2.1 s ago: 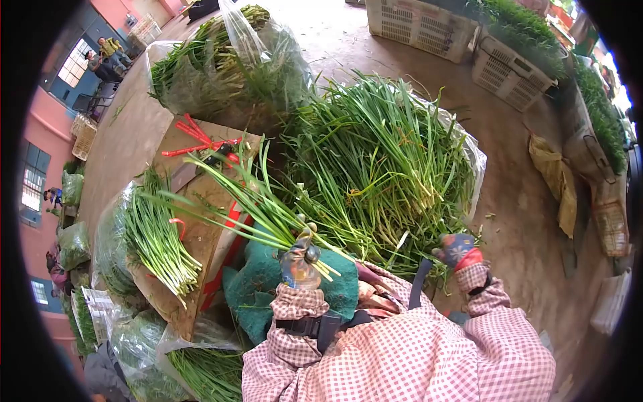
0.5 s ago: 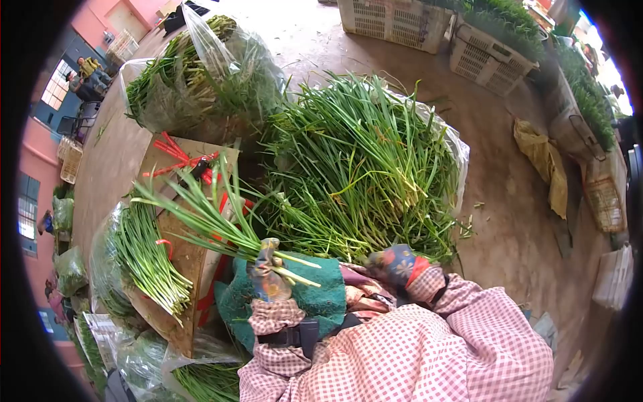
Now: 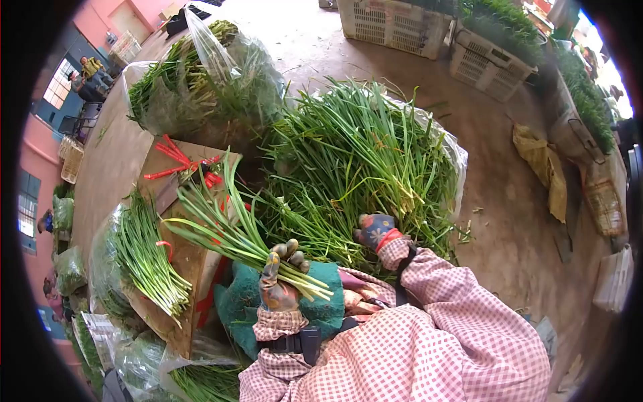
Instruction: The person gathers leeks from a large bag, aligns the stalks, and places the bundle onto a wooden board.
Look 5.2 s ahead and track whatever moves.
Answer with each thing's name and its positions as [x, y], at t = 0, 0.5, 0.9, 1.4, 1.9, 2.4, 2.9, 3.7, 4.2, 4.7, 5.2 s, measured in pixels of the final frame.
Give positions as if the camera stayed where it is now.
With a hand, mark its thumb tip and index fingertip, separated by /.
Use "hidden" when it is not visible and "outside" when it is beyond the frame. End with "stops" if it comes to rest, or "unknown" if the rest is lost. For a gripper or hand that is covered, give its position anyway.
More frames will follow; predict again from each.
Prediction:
bunch of green leeks: [241, 237] [239, 229] [294, 219] [269, 223] [266, 215] [238, 229] [238, 229] [270, 251] [218, 255] [223, 245] [267, 216]
left hand: [270, 257]/[279, 246] [279, 258]/[286, 244] [312, 244]/[312, 233] [296, 247]/[305, 240] [303, 243]/[307, 238] [278, 237]/[279, 233] [277, 241]/[280, 237] [315, 326]/[328, 305] [253, 284]/[254, 270] [267, 268]/[267, 254] [291, 261]/[296, 248]
right hand: [356, 231]/[367, 226] [371, 232]/[365, 235] [348, 273]/[342, 263] [385, 236]/[389, 234] [333, 222]/[330, 221] [436, 218]/[434, 217] [361, 265]/[353, 257] [371, 250]/[378, 253] [394, 211]/[399, 220] [367, 245]/[366, 267] [327, 284]/[324, 286]

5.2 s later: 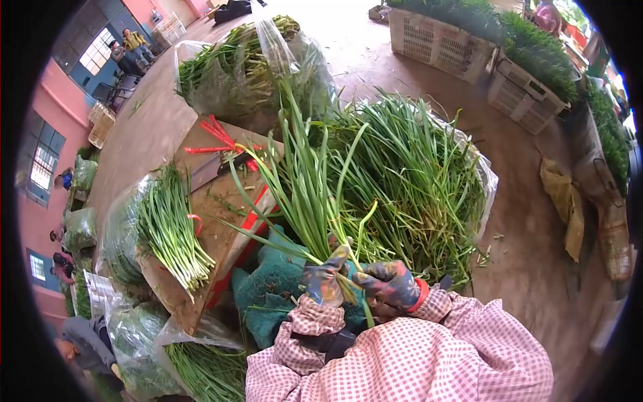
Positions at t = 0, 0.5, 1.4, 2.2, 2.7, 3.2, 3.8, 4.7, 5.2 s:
bunch of green leeks: [311, 206] [309, 212] [316, 219] [298, 231] [292, 224] [328, 219] [332, 223] [280, 213] [280, 217]
left hand: [327, 252]/[333, 241] [338, 252]/[339, 244] [334, 270]/[339, 241] [327, 281]/[335, 265] [332, 258]/[338, 246] [354, 264]/[348, 249] [356, 266]/[353, 256] [317, 239]/[307, 221] [316, 263]/[320, 245]
right hand: [361, 277]/[356, 279] [375, 236]/[371, 243] [424, 132]/[423, 132] [408, 261]/[415, 261] [407, 258]/[406, 265] [368, 286]/[364, 287] [407, 173]/[404, 177] [427, 289]/[419, 283] [404, 266]/[414, 260]

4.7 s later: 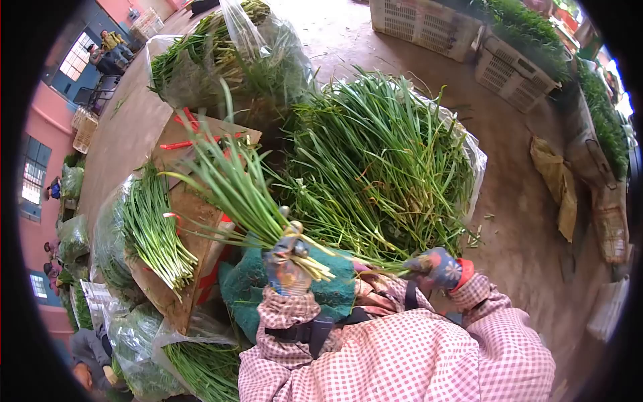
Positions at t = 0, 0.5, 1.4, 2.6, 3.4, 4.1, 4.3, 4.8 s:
bunch of green leeks: [251, 206] [248, 211] [302, 210] [237, 225] [241, 213] [255, 212] [251, 218] [234, 225]
left hand: [291, 231]/[281, 212] [289, 258]/[293, 239] [319, 250]/[334, 242] [280, 268]/[290, 236] [286, 265]/[289, 246] [290, 261]/[295, 243] [287, 267]/[295, 236] [279, 275]/[291, 237]
right hand: [414, 277]/[405, 271] [390, 252]/[400, 245] [358, 277]/[350, 280] [388, 233]/[390, 241] [372, 243]/[379, 239] [344, 241]/[352, 239] [388, 218]/[391, 212] [352, 217]/[358, 212]

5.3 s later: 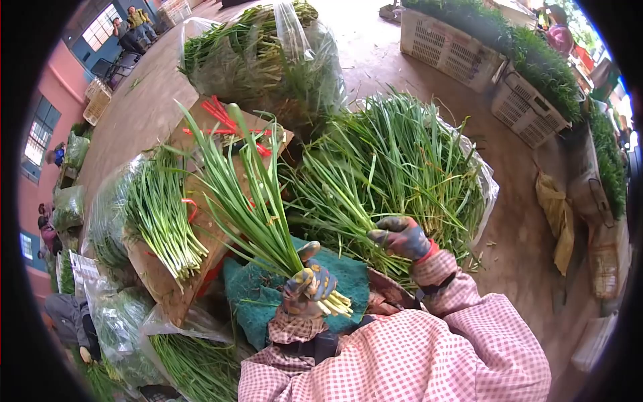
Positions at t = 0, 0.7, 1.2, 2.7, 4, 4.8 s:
bunch of green leeks: [261, 223] [272, 225] [281, 225] [275, 224] [258, 233] [258, 233]
left hand: [304, 274]/[318, 242] [313, 270]/[324, 258] [321, 262]/[329, 249] [318, 259]/[320, 248] [311, 272]/[312, 256] [312, 285]/[311, 269]
right hand: [372, 235]/[374, 234] [408, 233]/[411, 237] [407, 232]/[404, 238] [436, 201]/[437, 184] [401, 232]/[401, 223] [414, 226]/[416, 219]

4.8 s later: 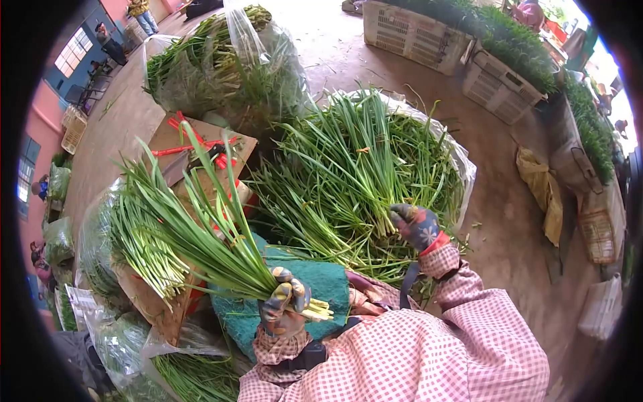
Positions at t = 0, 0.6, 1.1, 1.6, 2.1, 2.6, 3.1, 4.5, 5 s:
bunch of green leeks: [223, 246] [222, 248] [229, 241] [250, 231] [290, 216] [269, 217] [253, 214] [234, 218] [306, 224]
left hand: [284, 292]/[280, 277] [284, 285]/[283, 268] [290, 280]/[290, 264] [294, 279]/[300, 245] [322, 252]/[328, 245] [307, 264]/[317, 235] [292, 263]/[305, 229] [281, 264]/[277, 234] [345, 331]/[348, 290]
right hand: [388, 219]/[389, 211] [423, 181]/[420, 183] [392, 216]/[401, 214] [399, 220]/[388, 233] [355, 283]/[344, 276] [360, 250]/[357, 253] [383, 251]/[367, 260] [422, 261]/[426, 259] [406, 213]/[415, 211]

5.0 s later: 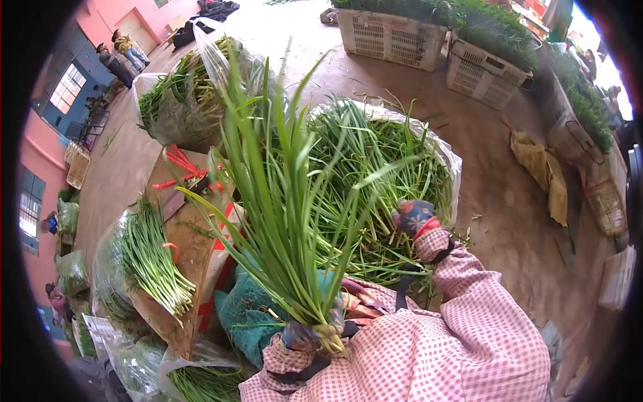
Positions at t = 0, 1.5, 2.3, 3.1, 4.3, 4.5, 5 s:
bunch of green leeks: [284, 236] [248, 232] [272, 234] [233, 246] [257, 245] [245, 250] [252, 228]
left hand: [329, 332]/[328, 294] [283, 275]/[289, 259] [283, 273]/[300, 253] [276, 275]/[269, 249] [293, 310]/[294, 264] [291, 309]/[294, 280] [290, 274]/[295, 251]
right hand: [392, 216]/[401, 212] [368, 215]/[370, 220] [337, 282]/[336, 281] [392, 276]/[398, 274] [382, 228]/[389, 223] [386, 220]/[388, 223] [365, 265]/[364, 265]

